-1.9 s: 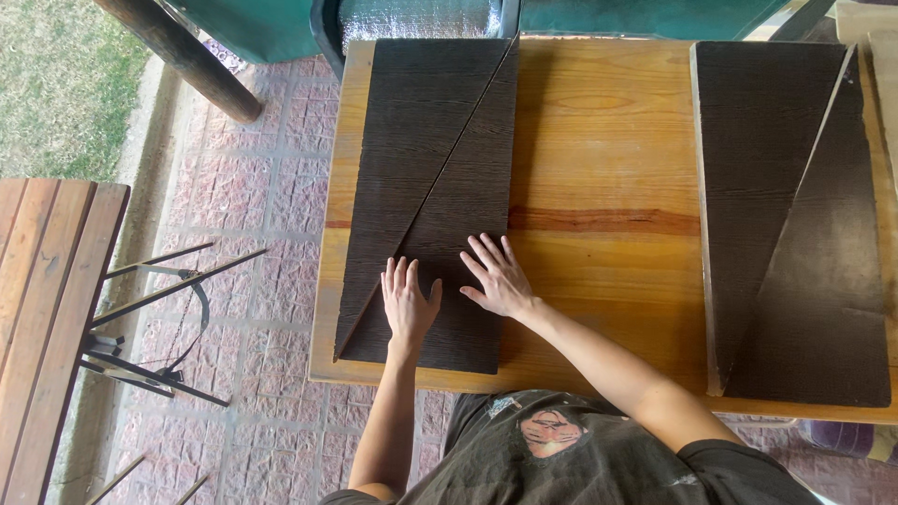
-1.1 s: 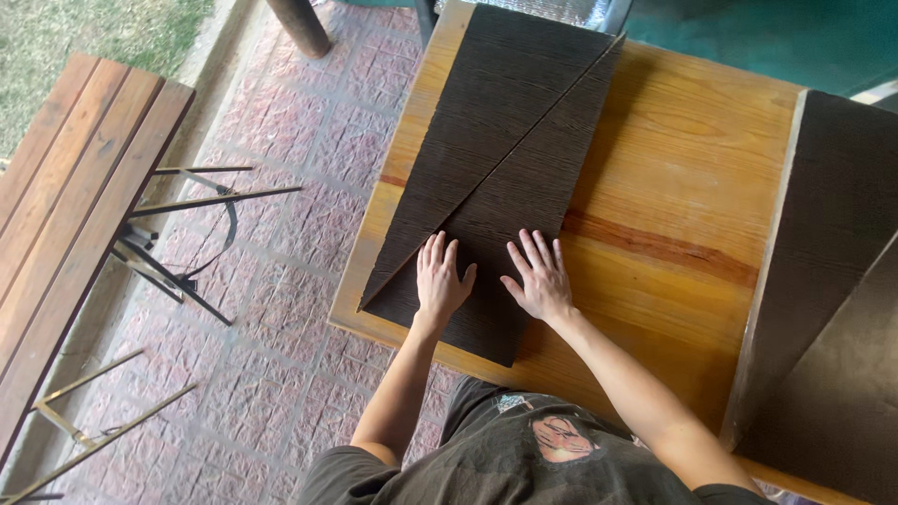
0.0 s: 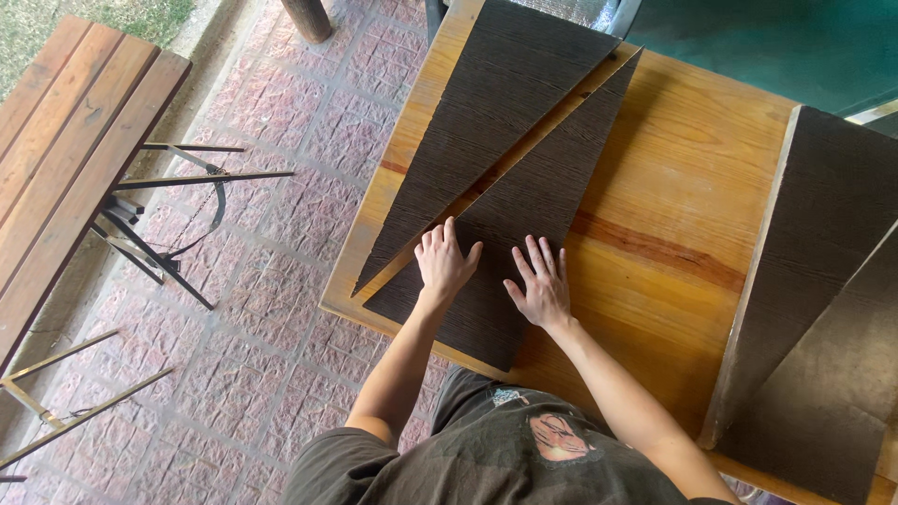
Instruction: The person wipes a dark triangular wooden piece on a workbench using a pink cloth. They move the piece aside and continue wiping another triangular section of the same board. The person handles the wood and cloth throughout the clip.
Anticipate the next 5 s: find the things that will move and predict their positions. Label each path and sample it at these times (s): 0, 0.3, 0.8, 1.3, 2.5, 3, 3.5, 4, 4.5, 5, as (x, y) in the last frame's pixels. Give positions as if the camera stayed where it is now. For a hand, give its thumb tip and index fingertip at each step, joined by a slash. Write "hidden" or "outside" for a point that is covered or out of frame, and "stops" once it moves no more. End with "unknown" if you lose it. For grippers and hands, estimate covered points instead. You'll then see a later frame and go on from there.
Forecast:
dark triangular wooden piece: (504, 241) (504, 247) (508, 253) (530, 259) (656, 312) (663, 312) (668, 313) stops
left hand: (482, 246)/(451, 218) (479, 236)/(448, 223) (479, 227)/(455, 234) (494, 232)/(475, 246) (627, 272)/(600, 280) (635, 271)/(608, 281) (641, 271)/(614, 279) (644, 271)/(617, 274) (644, 282)/(621, 276) (645, 290)/(621, 273)
right hand: (503, 280)/(511, 247) (504, 282)/(512, 250) (505, 284)/(516, 253) (511, 273)/(537, 240) (652, 302)/(677, 276) (665, 303)/(687, 276) (674, 303)/(694, 277) stops

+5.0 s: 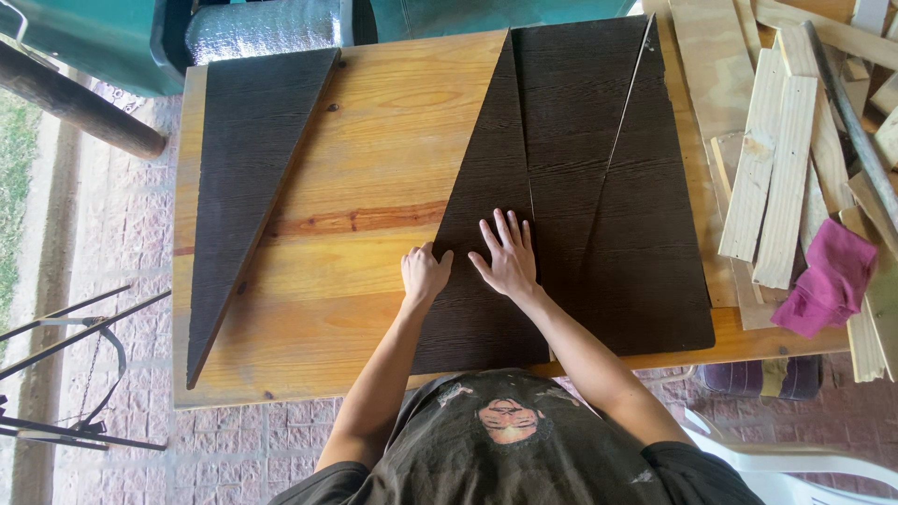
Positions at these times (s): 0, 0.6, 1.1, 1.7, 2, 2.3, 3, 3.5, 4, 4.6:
left hand: (453, 251)/(434, 245) (450, 257)/(434, 245) (448, 258)/(434, 245) (469, 277)/(454, 253) (488, 313)/(468, 283) (489, 320)/(470, 289) (485, 329)/(469, 294) (513, 321)/(494, 281) (634, 293)/(630, 256) (716, 296)/(719, 268)
right hand: (467, 253)/(480, 222) (469, 253)/(481, 222) (468, 254)/(479, 223) (489, 279)/(500, 251) (493, 304)/(503, 272) (490, 306)/(502, 274) (491, 309)/(500, 279) (523, 299)/(524, 274) (651, 286)/(653, 266) (785, 298)/(792, 287)

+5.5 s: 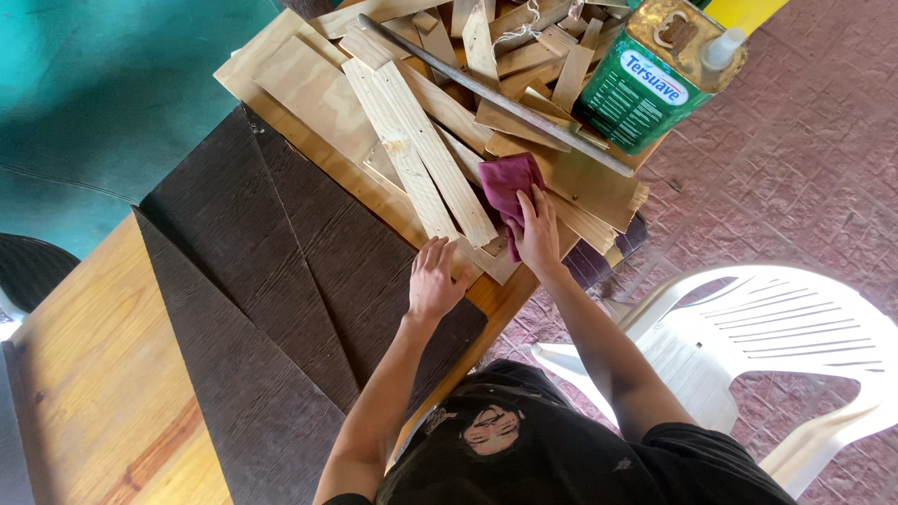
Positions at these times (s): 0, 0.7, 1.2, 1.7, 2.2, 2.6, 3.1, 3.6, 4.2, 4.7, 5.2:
pink cloth: (514, 194) (470, 210) (341, 360) (319, 407) (330, 405) (351, 427) (360, 442) (364, 447) (370, 446) (364, 453) (358, 439)
left hand: (469, 268)/(457, 243) (424, 308)/(406, 290) (342, 394)/(318, 388) (318, 458)/(295, 451) (332, 483)/(313, 474) (330, 481)/(312, 477) outside/(308, 504) outside outside/(309, 503) outside/(305, 494) (325, 504)/(306, 492)
right hand: (509, 220)/(518, 189) (478, 224)/(479, 201) (356, 365)/(341, 350) (338, 430)/(322, 414) (327, 445)/(291, 420) (358, 459)/(325, 453) (365, 474)/(337, 469) (360, 476)/(333, 463) (368, 472)/(346, 459) (365, 484)/(341, 474) (355, 469)/(333, 454)

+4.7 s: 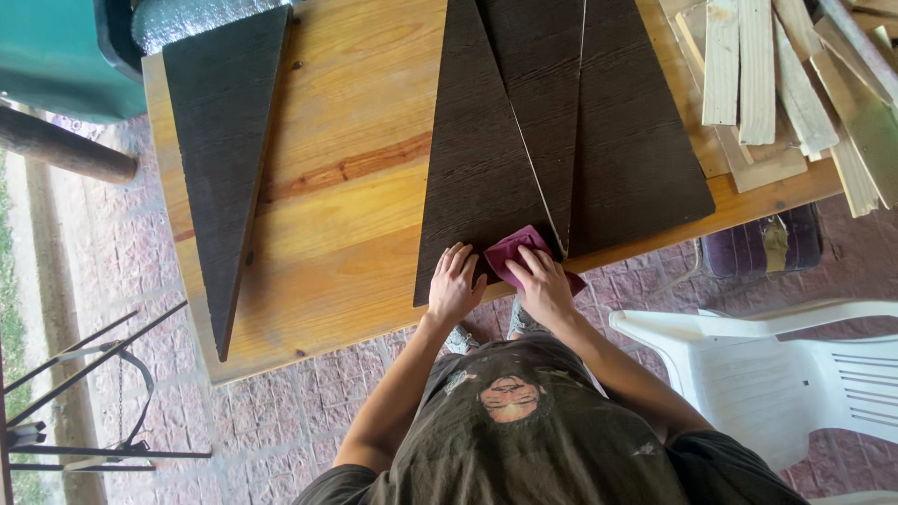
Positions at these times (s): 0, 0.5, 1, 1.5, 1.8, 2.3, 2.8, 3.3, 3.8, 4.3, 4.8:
pink cloth: (528, 261) (528, 247) (533, 255) (508, 255) (525, 253) (490, 251) (508, 245) (475, 262) (471, 249) (474, 257) (443, 265)
left hand: (486, 276)/(478, 256) (486, 275)/(478, 256) (485, 276)/(478, 256) (473, 275)/(467, 263) (458, 279)/(453, 270) (443, 283)/(434, 271) (440, 283)/(432, 273) (431, 287)/(428, 281) (424, 295)/(425, 293) (415, 292)/(417, 287) (411, 285)/(406, 281)
right hand: (520, 282)/(507, 262) (517, 266)/(508, 243) (520, 275)/(515, 256) (498, 280)/(489, 256) (515, 273)/(508, 256) (482, 274)/(472, 254) (501, 269)/(493, 246) (474, 289)/(457, 269) (463, 272)/(451, 253) (469, 282)/(456, 264) (442, 291)/(422, 278)

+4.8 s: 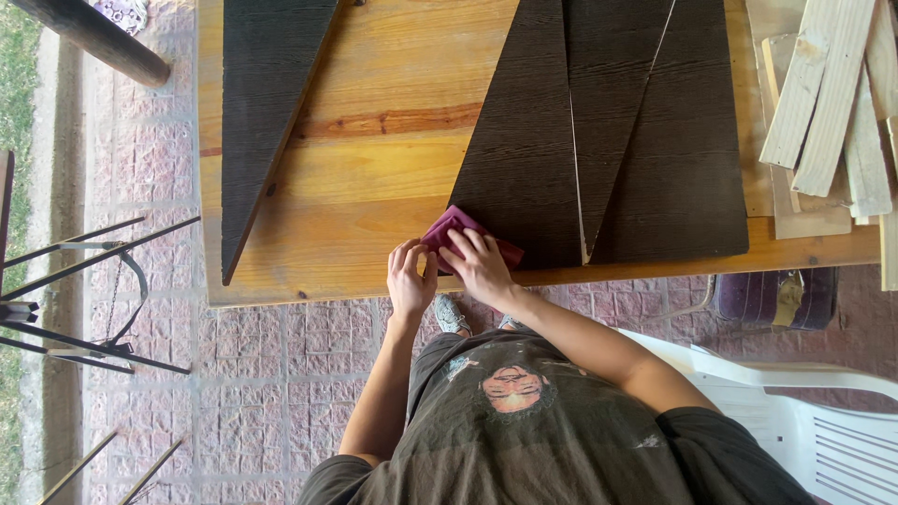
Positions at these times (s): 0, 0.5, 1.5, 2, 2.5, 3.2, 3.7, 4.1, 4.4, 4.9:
pink cloth: (466, 241) (475, 246) (483, 239) (484, 244) (487, 217) (517, 218) (511, 235) (530, 215) (521, 219) (550, 208)
left hand: (431, 254)/(427, 249) (417, 263)/(427, 250) (427, 255)/(437, 245) (425, 252)/(429, 238) (446, 247)/(444, 238) (455, 250)/(451, 239) (462, 253)/(457, 238) (474, 254)/(469, 238) stops
right hand: (458, 267)/(442, 250) (473, 275)/(454, 254) (476, 264)/(461, 244) (479, 270)/(463, 251) (477, 240)/(467, 219) (502, 237)/(496, 215) (499, 259)/(489, 236) (513, 234)/(510, 210) (504, 238)/(500, 215) (526, 217)/(535, 191)

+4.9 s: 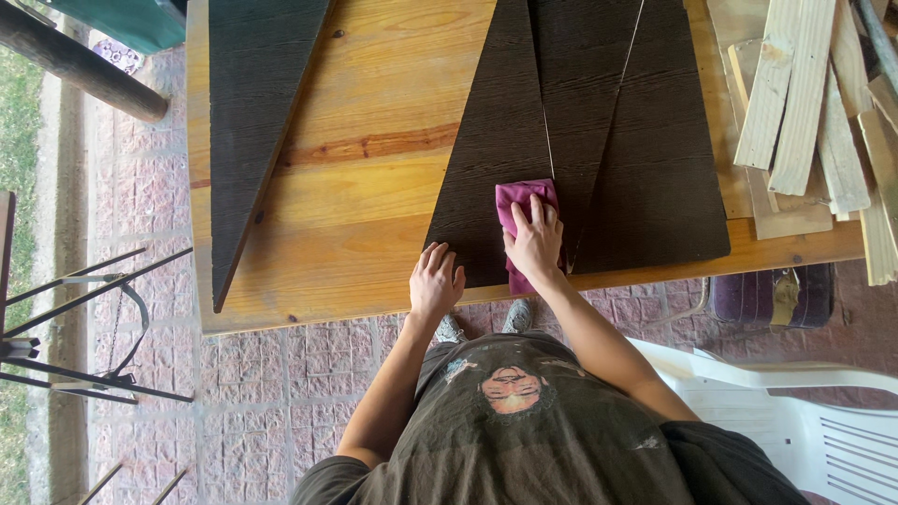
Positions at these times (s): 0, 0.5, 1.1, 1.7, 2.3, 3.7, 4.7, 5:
pink cloth: (529, 220) (527, 230) (513, 216) (514, 206) (498, 209) (460, 190) (473, 195) (497, 187)
left hand: (461, 267)/(454, 254) (482, 259)/(469, 230) (485, 260)/(473, 231) (486, 260)/(474, 231) (479, 258)/(469, 233) (454, 228)/(449, 223) (475, 234)/(461, 214) (482, 231)/(462, 214)
right hand: (507, 230)/(514, 205) (506, 245)/(515, 217) (496, 236)/(496, 208) (498, 222)/(495, 195) (486, 228)/(482, 203) (455, 214)/(441, 190) (469, 219)/(456, 196) (487, 207)/(478, 184)

